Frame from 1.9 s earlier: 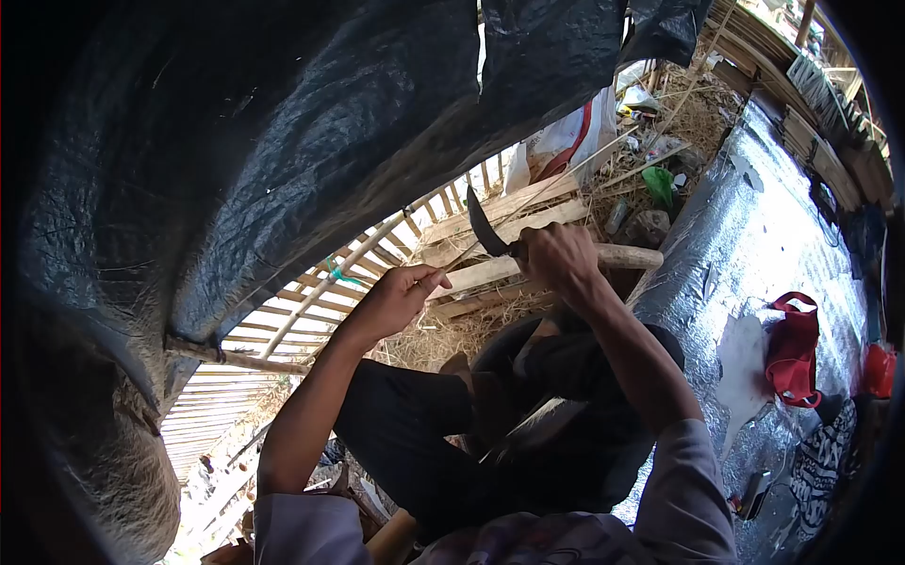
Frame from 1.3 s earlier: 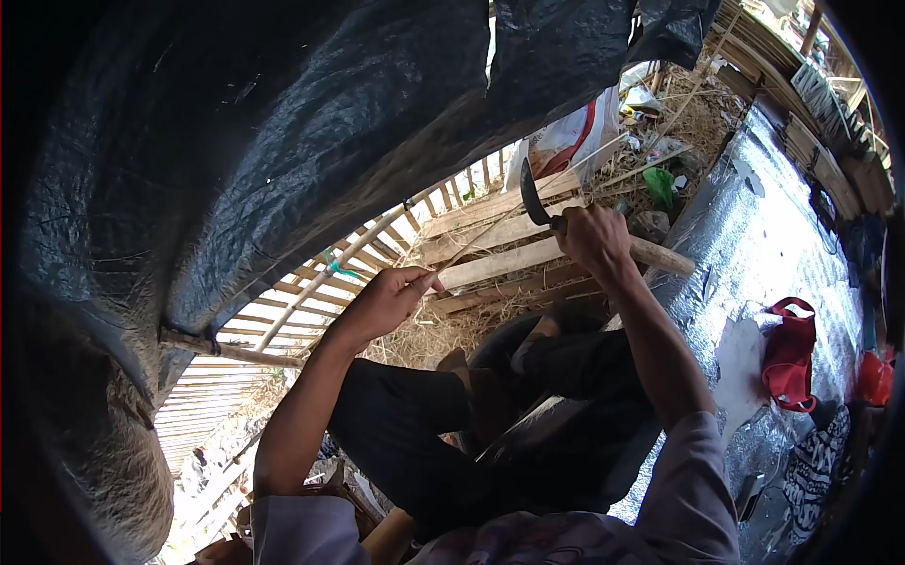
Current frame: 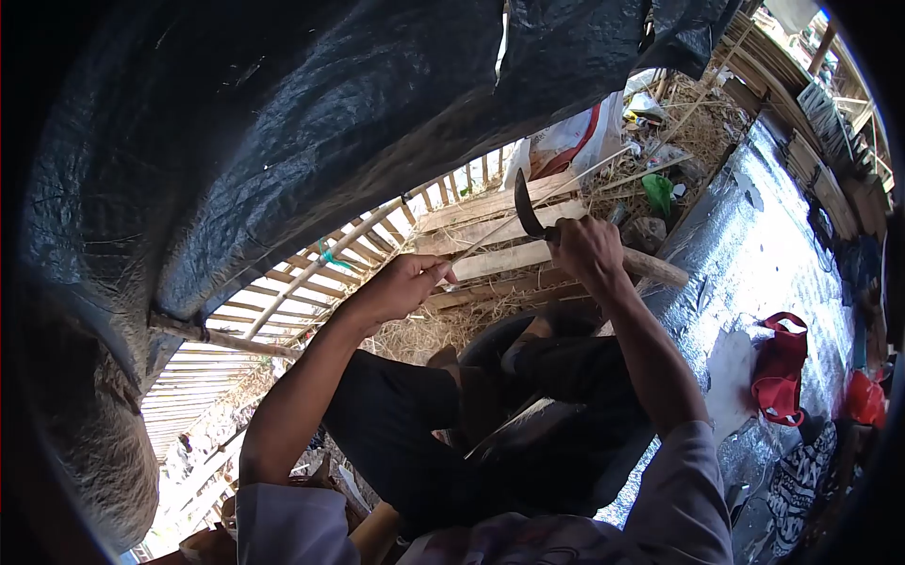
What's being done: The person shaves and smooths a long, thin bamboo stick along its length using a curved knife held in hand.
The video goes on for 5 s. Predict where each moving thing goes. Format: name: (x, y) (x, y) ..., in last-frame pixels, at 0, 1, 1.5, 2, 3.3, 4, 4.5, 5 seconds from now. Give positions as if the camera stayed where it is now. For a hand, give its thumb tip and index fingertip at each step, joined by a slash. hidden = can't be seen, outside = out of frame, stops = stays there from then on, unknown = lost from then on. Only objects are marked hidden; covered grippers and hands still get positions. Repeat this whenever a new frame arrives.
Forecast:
long thin bamboo stick: (478, 243) (477, 244) (484, 247) (488, 245) (471, 253) (468, 256) (446, 252) (461, 255)
curved knife with wooden handle: (570, 239) (576, 235) (537, 263) (579, 236) (548, 250) (538, 256) (599, 233) (545, 239)
left hand: (448, 268)/(452, 286) (450, 266)/(451, 283) (457, 269)/(460, 285) (460, 265)/(463, 286) (468, 259)/(461, 280) (467, 265)/(455, 271) (440, 265)/(430, 271) (447, 270)/(437, 265)
right hand: (550, 241)/(560, 239) (553, 236)/(566, 234) (529, 261)/(537, 257) (557, 241)/(564, 236) (531, 256)/(540, 246) (523, 261)/(530, 253) (582, 233)/(591, 232) (523, 244)/(527, 226)

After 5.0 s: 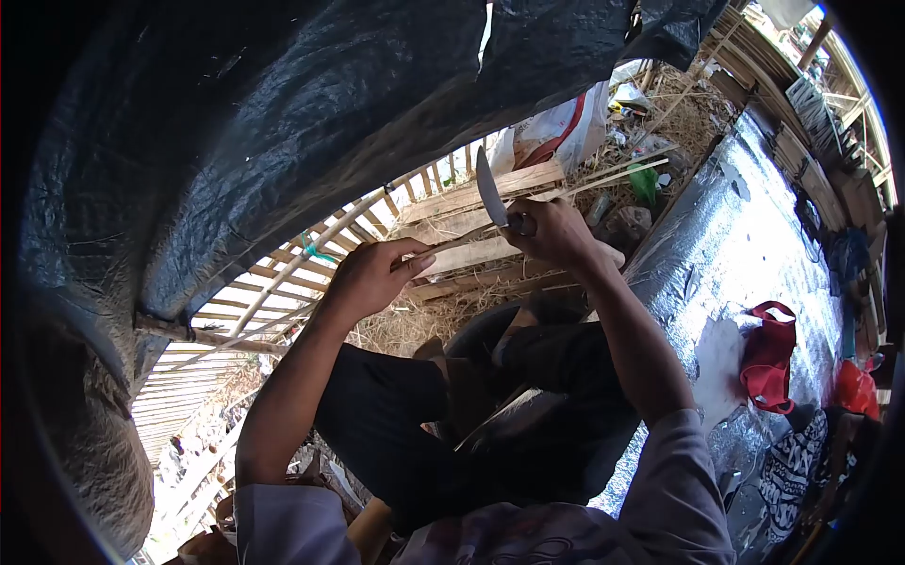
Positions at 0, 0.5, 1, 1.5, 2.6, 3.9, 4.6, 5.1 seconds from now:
long thin bamboo stick: (445, 244) (427, 256) (419, 254) (437, 234) (442, 221) (445, 231) (328, 279) (300, 265)
curved knife with wooden handle: (530, 227) (574, 205) (621, 197) (522, 230) (504, 222) (510, 210) (403, 219) (347, 251)
left hand: (432, 260)/(421, 255) (376, 291)/(365, 289) (357, 294)/(346, 284) (362, 282)/(360, 272) (351, 282)/(342, 288) (356, 285)/(348, 293) (285, 333)/(282, 336) (264, 341)/(269, 339)
right hand: (508, 233)/(512, 214) (549, 211)/(557, 200) (603, 192)/(607, 189) (496, 238)/(502, 189) (479, 228)/(486, 180) (487, 223)/(498, 204) (379, 241)/(394, 217) (325, 262)/(354, 242)

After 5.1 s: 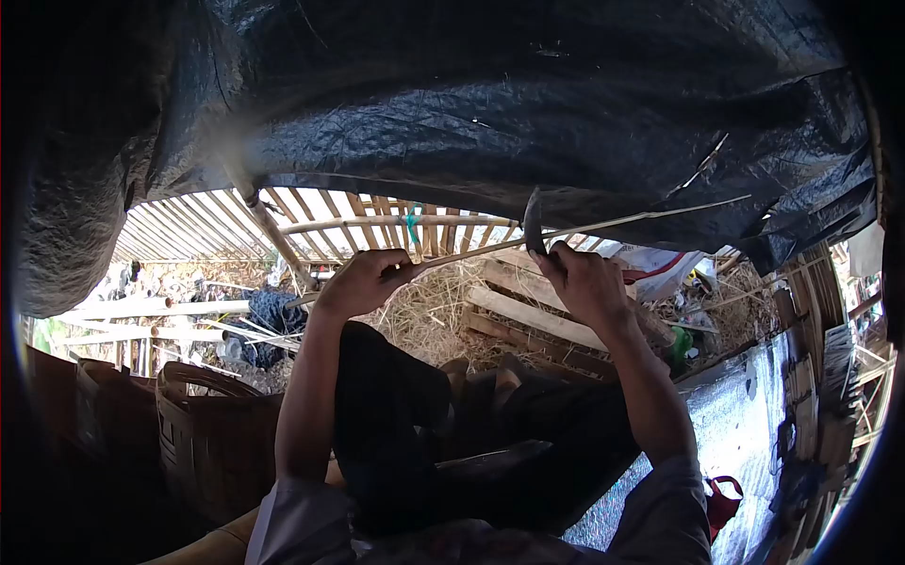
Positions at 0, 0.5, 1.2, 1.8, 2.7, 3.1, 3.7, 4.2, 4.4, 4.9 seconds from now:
long thin bamboo stick: (509, 244) (523, 246) (543, 252) (556, 246) (573, 242) (583, 238) (588, 247) (592, 249) stops
curved knife with wooden handle: (556, 264) (538, 276) (545, 277) (571, 275) (553, 295) (562, 292) (608, 292) (564, 295) (575, 294) (608, 297)
left hand: (416, 273)/(410, 274) (434, 275)/(422, 276) (457, 279)/(442, 282) (462, 274)/(449, 278) (480, 285)/(470, 286) (491, 287)/(482, 288) (495, 295)/(488, 297) (504, 295)/(496, 296) stops
right hand: (539, 260)/(559, 262) (525, 270)/(550, 275) (532, 270)/(554, 269) (559, 272)/(578, 273) (537, 301)/(554, 277) (545, 293)/(560, 284) (602, 279)/(611, 282) (550, 301)/(565, 291) (561, 299)/(578, 285) (601, 285)/(613, 285)

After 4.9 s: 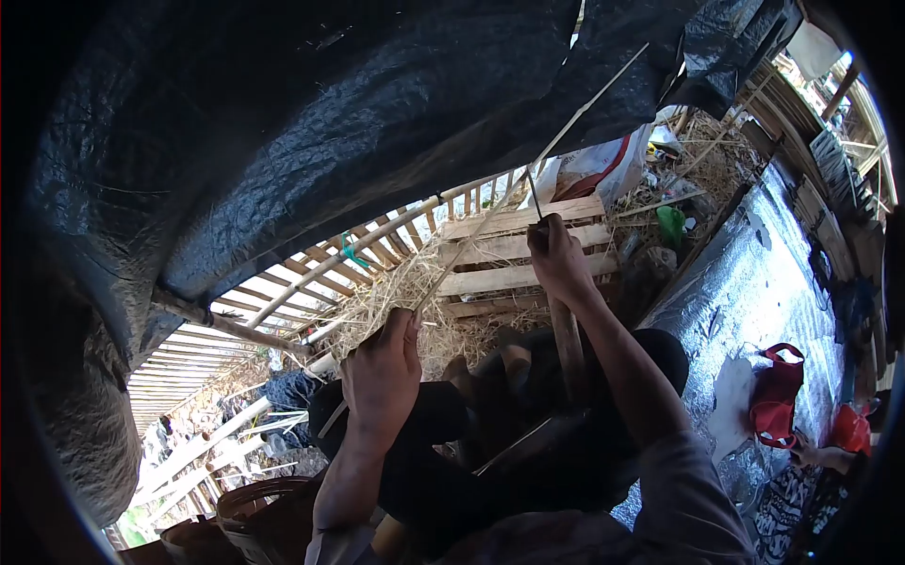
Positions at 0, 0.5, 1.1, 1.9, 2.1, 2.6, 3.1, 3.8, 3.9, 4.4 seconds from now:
long thin bamboo stick: (488, 218) (505, 235) (524, 234) (550, 228) (550, 232) (552, 227) (552, 227) (553, 227) (557, 228) (563, 232)
curved knife with wooden handle: (546, 243) (499, 278) (565, 249) (591, 245) (561, 259) (568, 263) (574, 259) (566, 265) (553, 275) (546, 290)
left hand: (410, 321)/(405, 321) (420, 327)/(414, 330) (432, 331)/(423, 333) (457, 311)/(446, 317) stops
right hand: (531, 234)/(546, 226) (486, 287)/(497, 269) (548, 248)/(562, 238) (578, 237)/(586, 235) (548, 260)/(557, 251) (555, 263)/(564, 253) (563, 257)/(573, 252) (556, 261)/(564, 253) (540, 278)/(548, 263) (536, 294)/(543, 282)

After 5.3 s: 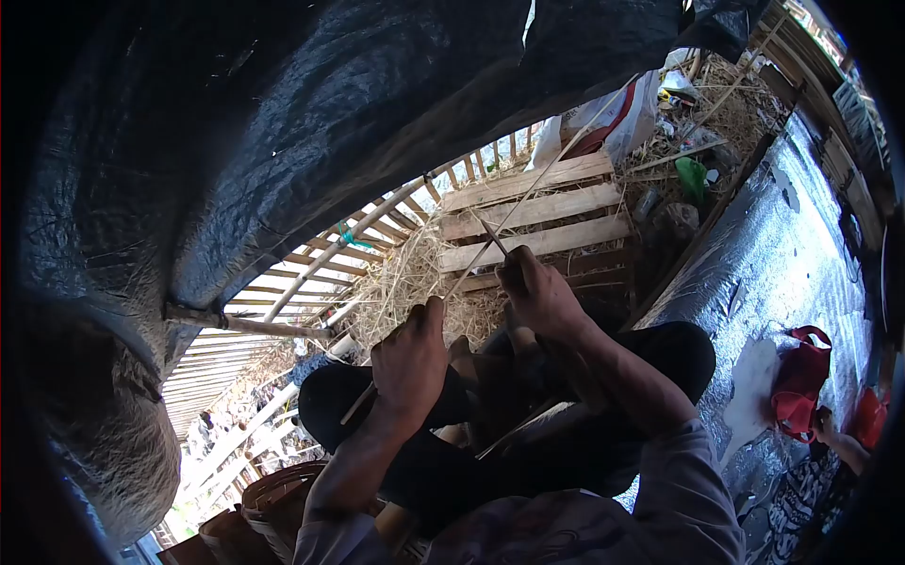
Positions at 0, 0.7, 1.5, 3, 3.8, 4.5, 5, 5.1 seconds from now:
long thin bamboo stick: (512, 212) (542, 216) (535, 222) (524, 203) (531, 190) (624, 220) (544, 176) (541, 173)
curved knife with wooden handle: (516, 271) (546, 255) (536, 307) (537, 291) (540, 283) (628, 221) (556, 274) (542, 290)
left hand: (432, 321)/(432, 316) (500, 336)/(500, 311) (496, 312)/(510, 318) (486, 312)/(489, 312) (486, 317)/(484, 320) (505, 353)/(505, 360) (474, 326)/(485, 333) (472, 323)/(484, 329)
right hand: (496, 272)/(508, 259) (518, 251)/(528, 267) (517, 314)/(526, 292) (521, 294)/(534, 289) (525, 288)/(538, 280) (605, 192)/(609, 199) (538, 262)/(542, 267) (526, 283)/(536, 283)

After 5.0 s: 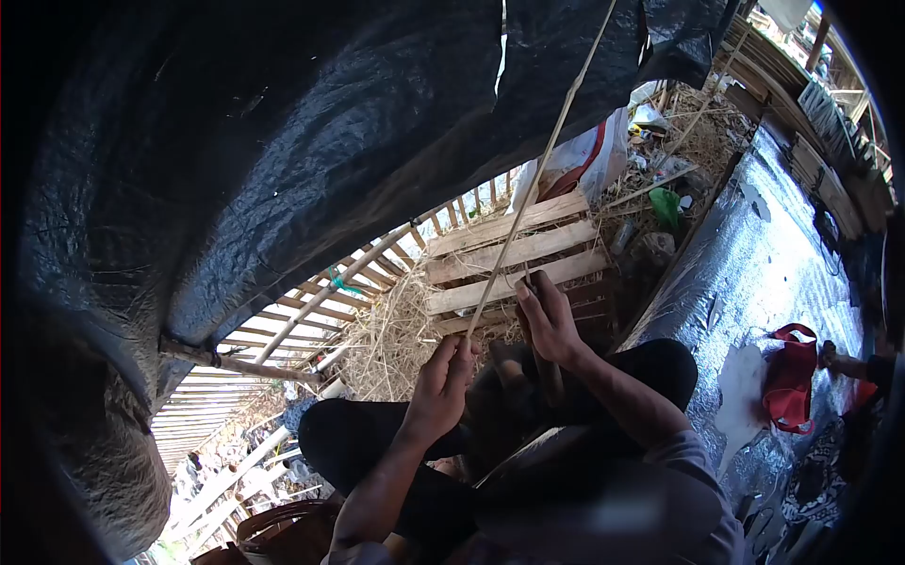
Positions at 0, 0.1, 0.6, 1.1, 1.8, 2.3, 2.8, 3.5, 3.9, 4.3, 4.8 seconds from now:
long thin bamboo stick: (520, 212) (517, 210) (534, 213) (533, 220) (530, 224) (511, 235) (529, 208) (519, 343) (509, 464) outside (346, 493)
curved knife with wooden handle: (536, 299) (525, 314) (536, 295) (566, 261) (553, 264) (540, 266) (507, 195) (377, 279) (504, 395) (510, 466) (410, 482)
left hand: (465, 347)/(474, 355) (463, 345)/(474, 351) (480, 350)/(480, 355) (481, 361)/(486, 370) (477, 363)/(476, 368) (460, 369)/(460, 371) (466, 355)/(474, 338) (514, 448)/(475, 428) outside/(520, 561) outside (508, 532)/(518, 517)
right hand: (519, 290)/(523, 295) (510, 309)/(518, 309) (517, 300)/(528, 290) (542, 257)/(555, 260) (536, 262)/(543, 257) (522, 266)/(531, 263) (523, 194)/(507, 189) (386, 226)/(338, 247) (469, 401)/(467, 398) (497, 496)/(486, 473) (413, 511)/(393, 487)

